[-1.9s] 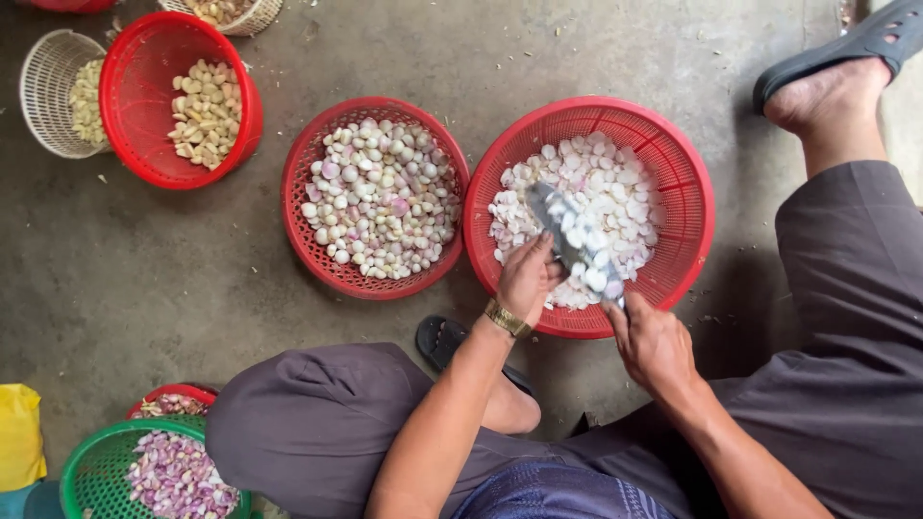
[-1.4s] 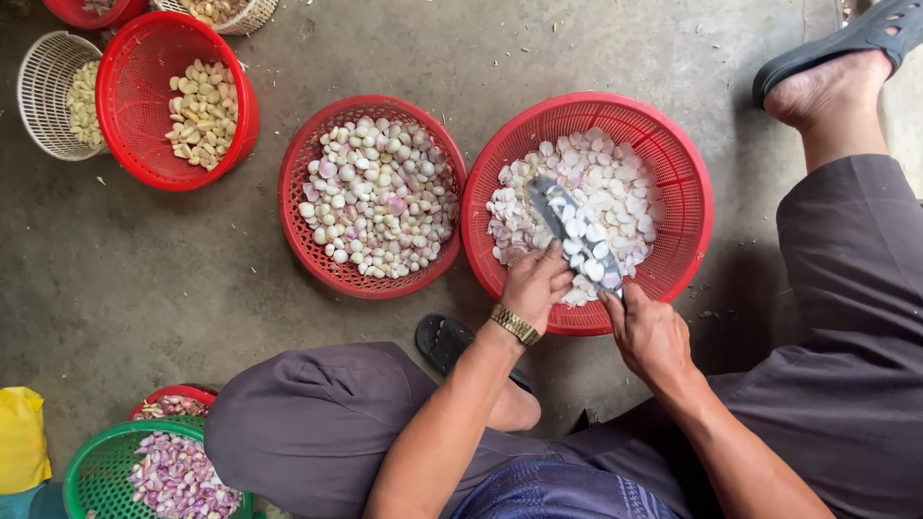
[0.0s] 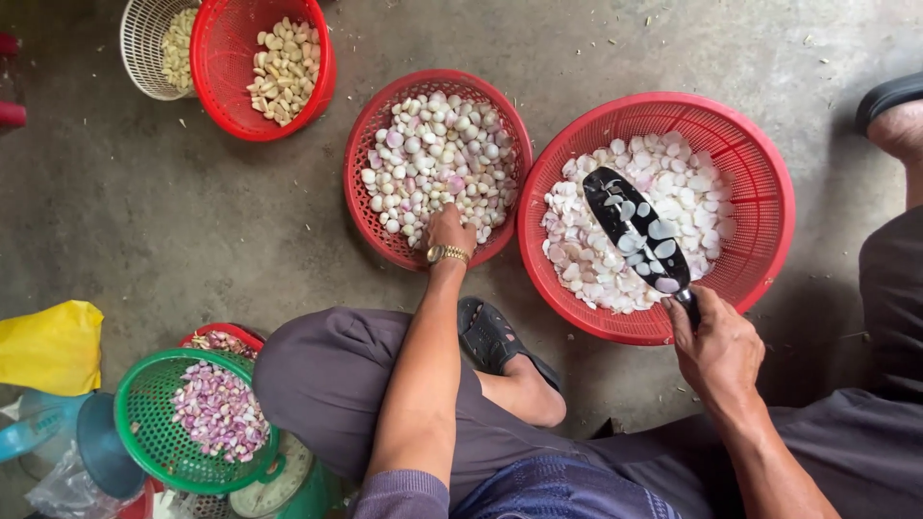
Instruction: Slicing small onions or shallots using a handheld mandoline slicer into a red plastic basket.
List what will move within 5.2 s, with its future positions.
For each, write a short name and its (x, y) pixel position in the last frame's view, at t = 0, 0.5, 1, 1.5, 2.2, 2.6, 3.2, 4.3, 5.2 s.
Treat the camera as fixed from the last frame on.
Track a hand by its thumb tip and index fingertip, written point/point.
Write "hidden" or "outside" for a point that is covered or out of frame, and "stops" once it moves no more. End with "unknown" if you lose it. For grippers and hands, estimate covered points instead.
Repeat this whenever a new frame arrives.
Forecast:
handheld mandoline slicer: (639, 235) (625, 239) (632, 236) (621, 259) (628, 252) (652, 232) (646, 238) (624, 246) (633, 244)
left hand: (469, 225)/(458, 217) (546, 195)/(563, 203) (604, 224)/(619, 241) (590, 217)/(601, 236) (603, 237)/(599, 252) (512, 195)/(516, 188) (449, 187)/(446, 194) (592, 215)/(602, 232) (616, 227)/(614, 248)
right hand: (671, 303)/(692, 294) (654, 310)/(671, 316) (657, 302)/(673, 316) (648, 325)/(668, 339) (658, 323)/(681, 337) (675, 306)/(698, 323) (665, 305)/(679, 320) (654, 312)/(671, 322) (656, 314)/(676, 327)

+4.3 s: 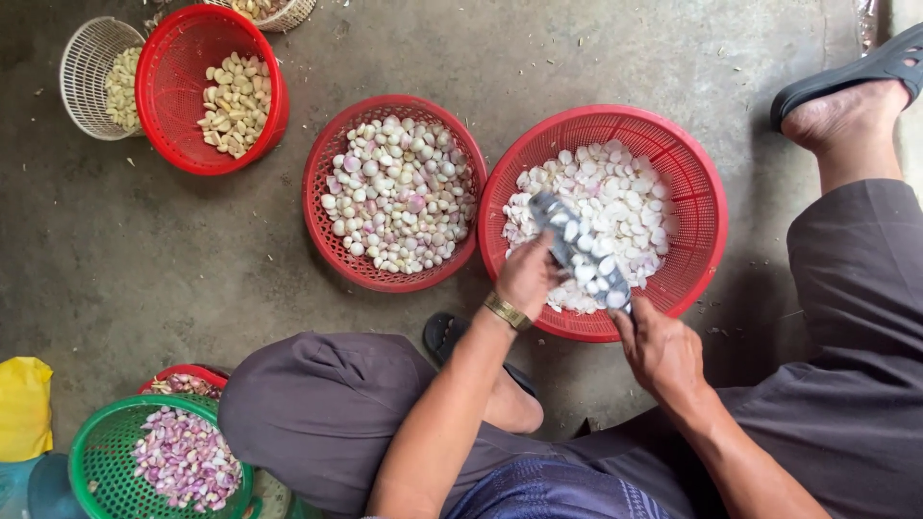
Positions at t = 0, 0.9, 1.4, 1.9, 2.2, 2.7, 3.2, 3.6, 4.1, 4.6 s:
handheld mandoline slicer: (581, 254) (589, 252) (580, 261) (602, 238) (604, 238) (597, 243) (582, 249) (586, 249) (583, 260) (584, 256)
left hand: (548, 226)/(559, 242) (570, 237)/(571, 257) (555, 227)/(556, 248) (529, 262)/(540, 237) (413, 231)/(406, 229) (423, 239)/(417, 235) (523, 218)/(531, 229) (556, 241)/(575, 254) (553, 230)/(561, 260) (558, 242)/(561, 261)
right hand: (616, 315)/(633, 323) (618, 316)/(638, 327) (612, 324)/(633, 332) (637, 301)/(658, 289) (636, 304)/(660, 301) (625, 309)/(644, 302) (617, 313)/(630, 309) (618, 311)/(639, 315) (617, 322)/(635, 325) (616, 320)/(634, 328)

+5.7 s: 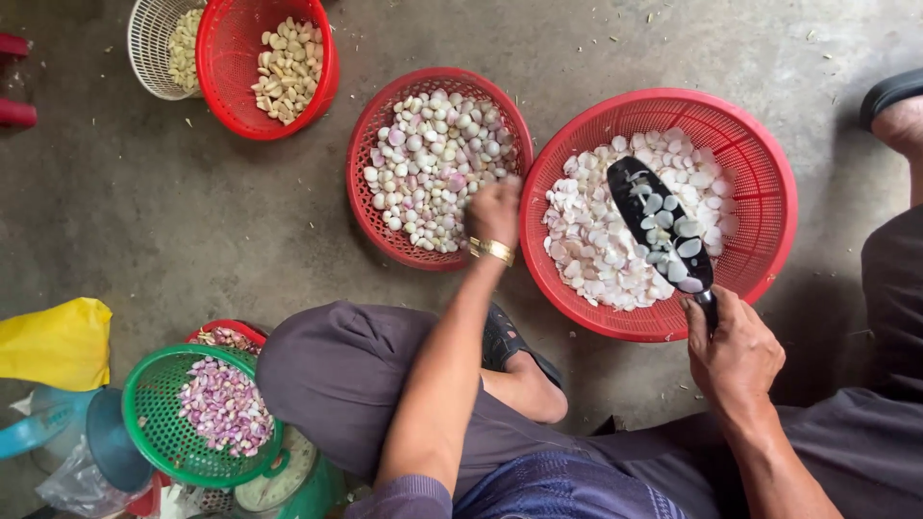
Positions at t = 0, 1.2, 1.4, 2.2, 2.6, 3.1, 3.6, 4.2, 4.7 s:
handheld mandoline slicer: (660, 229) (628, 244) (615, 255) (621, 252) (618, 258) (642, 234) (613, 250) (589, 243) (598, 236)
left hand: (511, 177)/(511, 206) (549, 193)/(576, 210) (574, 206)/(586, 227) (601, 224)/(593, 238) (606, 225)/(608, 228) (624, 261)/(622, 256) (910, 291)/(834, 303) outside/(903, 378) outside/(898, 448)
right hand: (693, 303)/(714, 290) (659, 316)/(673, 316) (647, 323)/(663, 318) (651, 321)/(670, 330) (649, 326)/(667, 333) (665, 304)/(684, 316) (748, 240)/(751, 238) outside outside

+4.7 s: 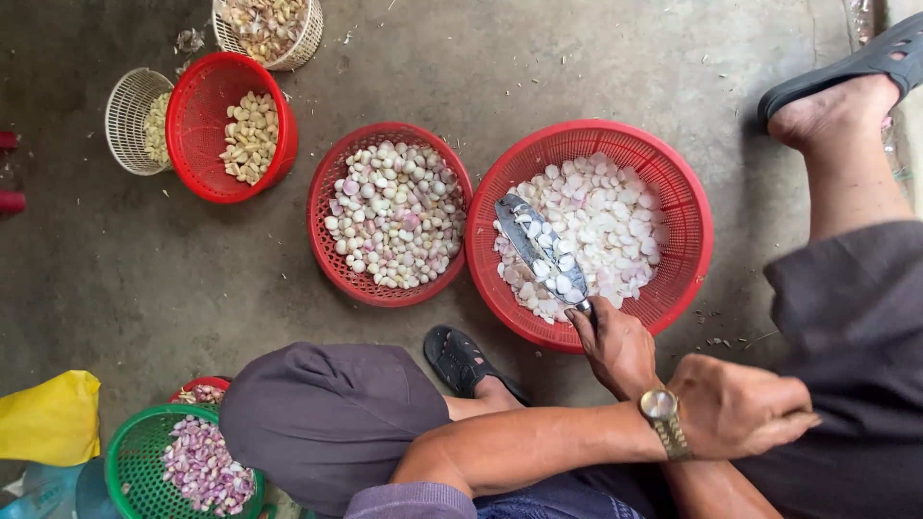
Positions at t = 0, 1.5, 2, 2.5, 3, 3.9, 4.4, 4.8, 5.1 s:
handheld mandoline slicer: (544, 252) (561, 245) (549, 266) (561, 251) (546, 272) (553, 262) (571, 240) (564, 242) (558, 244)
left hand: (806, 413)/(787, 410) (435, 225)/(439, 209) (477, 225)/(513, 231) (525, 238)/(547, 252) (527, 238)/(530, 244) (528, 243)/(533, 261) (459, 222)/(459, 221) (437, 253)/(431, 246) (443, 216)/(448, 215)
right hand: (895, 52)/(847, 62) (577, 310)/(594, 312) (585, 325)/(600, 321) (588, 308)/(608, 318) (577, 331)/(600, 342) (582, 320)/(604, 327) (600, 299)/(623, 293) (593, 303)/(614, 298) (584, 306)/(598, 306)

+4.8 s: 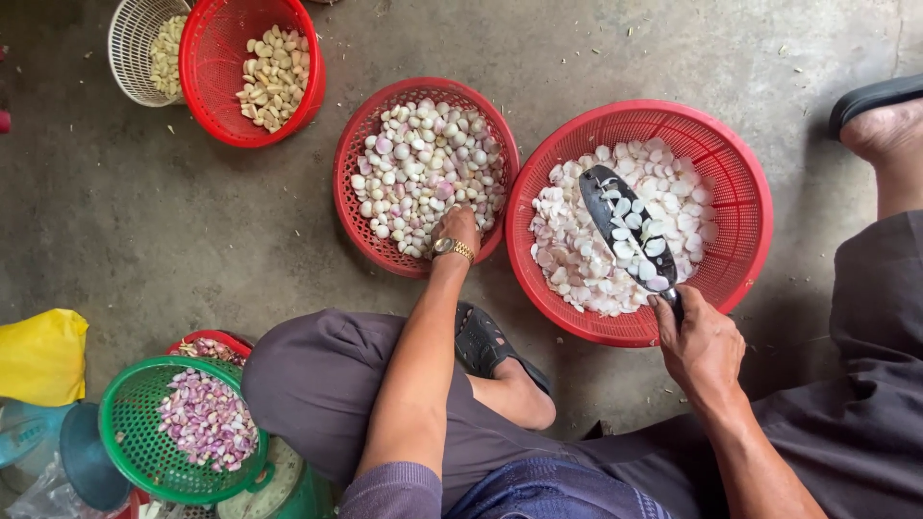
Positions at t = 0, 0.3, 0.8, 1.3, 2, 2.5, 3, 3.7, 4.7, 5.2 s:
handheld mandoline slicer: (629, 232) (624, 235) (616, 238) (611, 254) (610, 256) (611, 256) (635, 233) (630, 235) (607, 251) (630, 232)
small peeled shallot: hidden hidden hidden hidden hidden hidden hidden (469, 192) (551, 224) (616, 249)
left hand: (474, 230)/(468, 221) (492, 192)/(496, 190) (594, 255)/(604, 255) (579, 239)/(586, 237) (583, 221)/(588, 240) (604, 235)/(595, 242) (577, 241)/(581, 230) (472, 193)/(469, 188) (579, 221)/(582, 231) (608, 235)/(616, 255)
right hand: (656, 300)/(676, 297) (650, 303)/(659, 304) (640, 304)/(655, 318) (640, 319)/(656, 334) (640, 319)/(657, 337) (640, 319)/(660, 334) (657, 300)/(675, 316) (650, 302)/(664, 311) (637, 317)/(656, 325) (652, 298)/(670, 316)

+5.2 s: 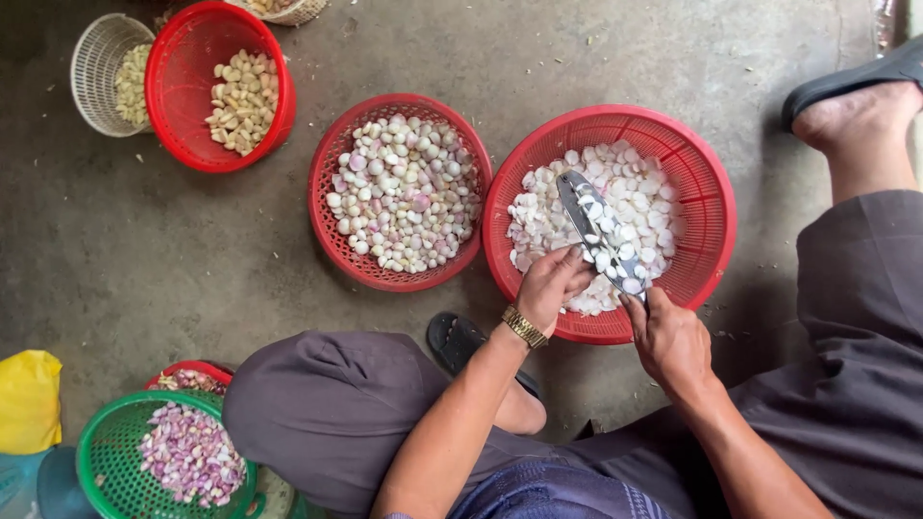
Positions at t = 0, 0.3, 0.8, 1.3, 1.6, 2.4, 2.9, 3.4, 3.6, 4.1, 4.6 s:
handheld mandoline slicer: (601, 236) (597, 240) (588, 252) (588, 254) (600, 249) (592, 245) (607, 237) (573, 262) (586, 252) (602, 231) (582, 265)
round peeled shallot: hidden hidden hidden hidden hidden (464, 192) (541, 231) (561, 244) (569, 249) (589, 262) hidden
left hand: (578, 242)/(587, 261) (574, 238)/(578, 258) (568, 241)/(570, 258) (566, 238)/(568, 249) (436, 201)/(437, 191) (449, 186)/(460, 185) (526, 216)/(537, 228) (519, 228)/(527, 216) (544, 234)/(555, 232) (572, 257)/(585, 253) (551, 248)/(559, 241)
right hand: (627, 301)/(646, 316) (624, 305)/(643, 317) (620, 316)/(641, 328) (618, 317)/(639, 330) (626, 315)/(641, 328) (616, 309)/(627, 316) (625, 307)/(634, 315) (612, 325)/(626, 330) (616, 317)/(635, 328) (625, 294)/(645, 312) (616, 329)/(636, 343)

